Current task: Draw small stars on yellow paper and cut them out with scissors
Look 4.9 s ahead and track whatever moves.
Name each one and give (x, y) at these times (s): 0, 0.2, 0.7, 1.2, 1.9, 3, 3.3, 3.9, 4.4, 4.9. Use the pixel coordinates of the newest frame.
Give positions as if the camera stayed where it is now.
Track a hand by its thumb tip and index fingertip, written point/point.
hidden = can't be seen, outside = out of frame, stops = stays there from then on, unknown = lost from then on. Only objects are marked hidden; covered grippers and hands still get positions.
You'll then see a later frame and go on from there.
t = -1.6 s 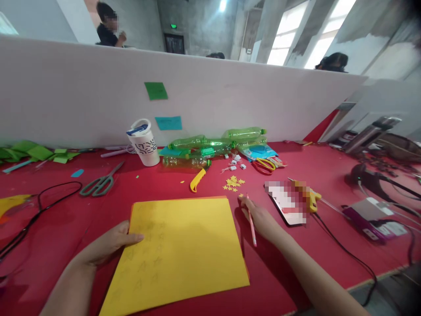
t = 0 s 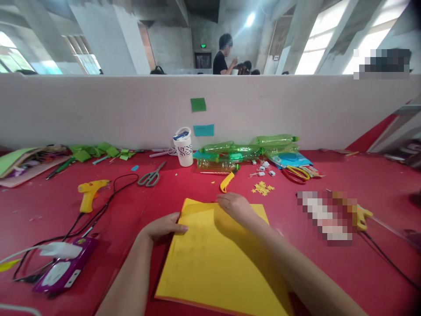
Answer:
yellow paper sheet with drawn stars: (220, 255) (223, 253) (258, 235) (255, 260) (237, 240) (228, 183) (235, 183) (216, 170) (202, 160) (206, 161)
stack of yellow paper: (186, 205) (186, 208) (165, 234) (147, 231) stops
red-handled scissors: (295, 174) (295, 174) (295, 174) (295, 174) (295, 174) (301, 179) (283, 191) (248, 213) (241, 213) (241, 214)
left hand: (173, 232)/(182, 224) (175, 236)/(183, 226) (129, 252)/(127, 235) unknown
right hand: (209, 204)/(204, 205) (218, 201)/(211, 201) (260, 198)/(256, 198) (238, 210)/(233, 214) (227, 192)/(222, 194) (272, 179)/(270, 186) (249, 193)/(253, 196) (231, 225)/(241, 225) (225, 226)/(236, 230) (225, 221)/(236, 230)

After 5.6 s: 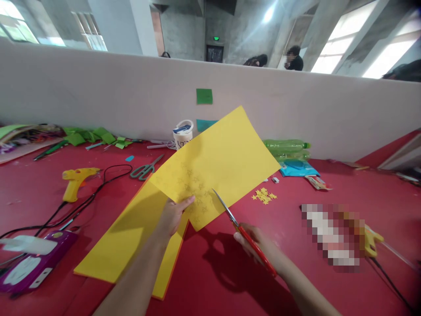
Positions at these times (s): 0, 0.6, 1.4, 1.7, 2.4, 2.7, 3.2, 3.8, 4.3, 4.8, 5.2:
yellow paper sheet with drawn stars: (214, 169) (213, 171) (212, 176) (217, 180) (208, 187) (207, 186) (208, 193) (204, 195) (206, 195) (208, 200) (209, 201)
red-handled scissors: (240, 228) (238, 229) (237, 228) (233, 224) (228, 219) (223, 216) (225, 216) (228, 220) (225, 219) stops
left hand: (181, 199)/(179, 198) (181, 199)/(179, 194) (183, 201)/(181, 190) (184, 202)/(184, 191) (179, 196)/(181, 190) (177, 195)/(179, 188) (178, 200)/(182, 196) (176, 198)/(178, 190) (177, 198)/(179, 190) (182, 202)/(185, 194) (184, 203)/(186, 195)
right hand: (219, 237)/(231, 245) (217, 236)/(227, 244) (215, 232)/(225, 244) (212, 225)/(219, 238) (208, 217)/(215, 235) (203, 213)/(210, 231) (204, 215)/(213, 234) (208, 218)/(213, 235) (204, 217)/(209, 232) stops

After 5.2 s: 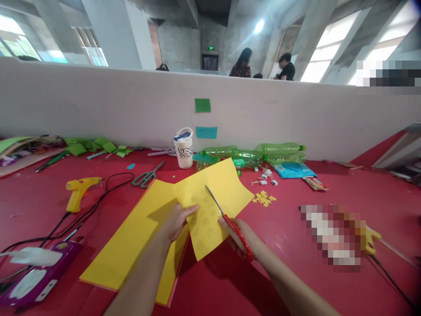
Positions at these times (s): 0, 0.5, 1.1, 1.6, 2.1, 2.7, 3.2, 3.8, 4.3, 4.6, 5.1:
yellow paper sheet with drawn stars: (210, 205) (212, 211) (211, 210) (212, 216) (212, 216) (211, 225) (255, 212) (266, 206) (253, 214) (243, 220) (236, 214)
red-handled scissors: (227, 219) (228, 218) (227, 215) (226, 211) (227, 211) (227, 211) (275, 200) (291, 199) (274, 200) (263, 205) (258, 208)
plain yellow paper piece: hidden hidden hidden hidden hidden hidden (223, 207) (235, 196) (165, 223) (174, 220) (174, 220)
left hand: (187, 208)/(188, 200) (190, 211)/(193, 203) (189, 211)/(191, 203) (191, 213)/(194, 203) (192, 213)/(194, 204) (192, 217)/(195, 207) (198, 211)/(195, 200) (190, 191)/(190, 188) (113, 236)/(109, 234) (171, 215)/(170, 209) (221, 226)/(221, 220)
right hand: (206, 219)/(210, 235) (206, 220)/(208, 232) (206, 216)/(206, 227) (204, 211)/(208, 225) unknown

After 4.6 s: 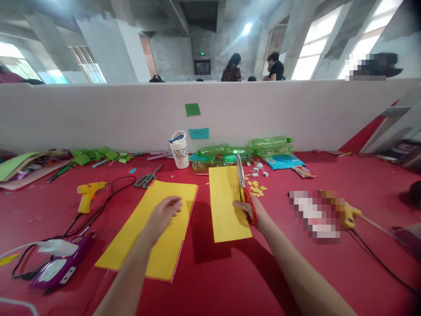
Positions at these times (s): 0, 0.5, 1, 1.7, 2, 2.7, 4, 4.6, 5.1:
yellow paper sheet with drawn stars: (228, 204) (222, 199) (220, 214) (192, 195) (173, 193) (171, 196) (177, 195) stops
red-handled scissors: (244, 190) (240, 192) (262, 183) (242, 192) (231, 205) (223, 209) (224, 207) stops
left hand: (166, 204)/(167, 201) (210, 210)/(211, 207) (193, 200)/(199, 211) (195, 194)/(201, 203) (181, 190)/(187, 193) (182, 190)/(189, 192) (186, 191)/(194, 195) (190, 193)/(198, 198) (190, 193)/(197, 198)
right hand: (220, 204)/(222, 200) (217, 203)/(220, 199) (233, 192)/(239, 189) (221, 197)/(225, 204) (214, 216)/(221, 218) (207, 213)/(211, 225) stops

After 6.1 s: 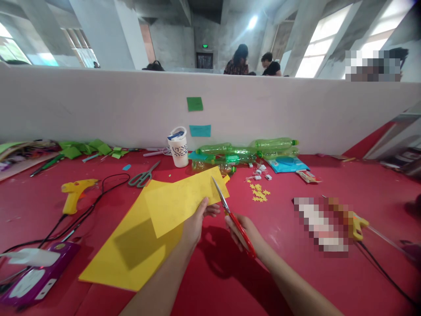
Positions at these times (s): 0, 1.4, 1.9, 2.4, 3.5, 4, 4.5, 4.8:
yellow paper sheet with drawn stars: (184, 200) (192, 204) (193, 203) (201, 199) (180, 197) (179, 197) (185, 200) (185, 200)
red-handled scissors: (232, 215) (234, 211) (236, 210) (245, 203) (228, 219) stops
left hand: (194, 200)/(201, 207) (201, 204)/(209, 213) (203, 206)/(211, 216) (201, 205)/(207, 216) (184, 196)/(194, 204) (184, 196)/(194, 205) (189, 198)/(200, 210) (189, 198)/(200, 209)
right hand: (211, 219)/(214, 230) (213, 214)/(217, 227) (214, 213)/(217, 221) (221, 210)/(228, 217) (208, 223)/(214, 236) (207, 225)/(215, 236) (208, 221)/(212, 235) (207, 221)/(213, 235)

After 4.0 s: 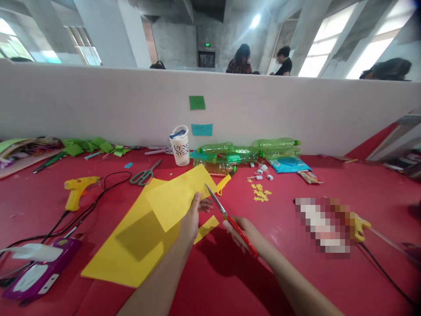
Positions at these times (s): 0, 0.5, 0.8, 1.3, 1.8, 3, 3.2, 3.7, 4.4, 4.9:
yellow paper sheet with drawn stars: (181, 196) (187, 199) (186, 199) (191, 199) (191, 199) (196, 201) (196, 201) (199, 202) (212, 201) (215, 200)
red-handled scissors: (229, 219) (228, 218) (228, 218) (232, 215) (232, 215) (234, 211) (233, 212) (235, 211) (245, 205) (249, 203)
left hand: (185, 195)/(196, 204) (191, 197)/(201, 209) (191, 197)/(201, 208) (195, 199)/(204, 210) (194, 199)/(203, 210) (200, 201)/(208, 215) (201, 200)/(209, 215) (204, 203)/(210, 218) (211, 212)/(217, 229) (207, 208)/(212, 224)
right hand: (209, 224)/(216, 235) (209, 220)/(213, 235) (208, 220)/(214, 234) (211, 220)/(218, 232) (212, 221)/(220, 231) (214, 215)/(217, 228) (213, 213)/(215, 227) (214, 211)/(215, 226) (219, 213)/(225, 218) (225, 208)/(232, 218)

